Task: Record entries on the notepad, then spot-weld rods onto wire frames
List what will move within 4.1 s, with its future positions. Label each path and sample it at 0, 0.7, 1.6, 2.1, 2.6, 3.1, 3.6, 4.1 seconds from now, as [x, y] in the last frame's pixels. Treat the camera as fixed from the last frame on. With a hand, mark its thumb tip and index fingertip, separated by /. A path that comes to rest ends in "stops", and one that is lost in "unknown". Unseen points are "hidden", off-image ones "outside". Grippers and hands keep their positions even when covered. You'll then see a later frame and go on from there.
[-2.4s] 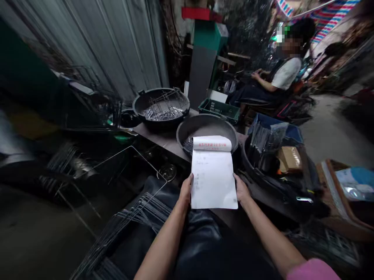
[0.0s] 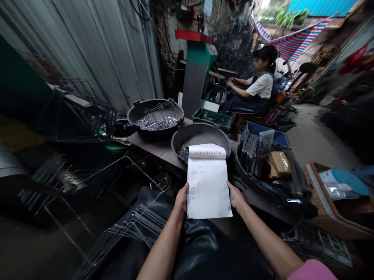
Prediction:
right hand: [225, 182]/[223, 183] [225, 183]/[222, 183] [225, 181]/[222, 181] [224, 181]/[221, 182] [223, 183]/[226, 187] [232, 221]/[224, 215] [234, 211]/[227, 207] [228, 214]/[223, 209]

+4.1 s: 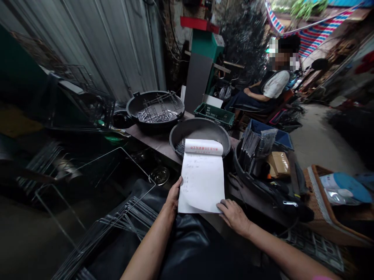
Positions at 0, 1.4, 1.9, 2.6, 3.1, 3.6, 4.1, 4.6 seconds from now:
right hand: [222, 212]/[217, 207] [217, 213]/[211, 209] [215, 213]/[205, 208] [210, 214]/[203, 208] stops

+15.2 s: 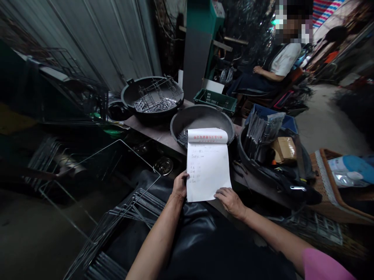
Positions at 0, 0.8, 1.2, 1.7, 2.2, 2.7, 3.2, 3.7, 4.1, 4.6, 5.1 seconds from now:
right hand: [219, 199]/[214, 197] [228, 191]/[226, 190] [229, 191]/[226, 191] [229, 191]/[226, 192] [229, 192]/[225, 192] [228, 192]/[225, 192] [229, 191]/[226, 192] [229, 191]/[226, 192] [229, 191]/[227, 192] [233, 185]/[230, 185] [238, 187]/[234, 187]

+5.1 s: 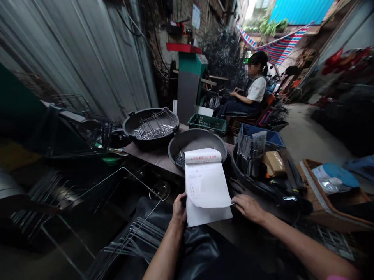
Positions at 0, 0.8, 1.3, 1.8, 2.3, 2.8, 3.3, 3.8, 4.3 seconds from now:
left hand: [188, 195]/[190, 194] [195, 197]/[194, 191] [195, 198]/[194, 191] [195, 197]/[194, 191] [196, 197]/[194, 190] [193, 200]/[192, 193] stops
right hand: [236, 204]/[232, 205] [235, 209]/[231, 208] [235, 210]/[230, 209] [235, 209]/[231, 209] [235, 208]/[231, 209] [240, 162]/[236, 161] [237, 138]/[234, 136] [231, 127]/[229, 126] [230, 125]/[228, 124]

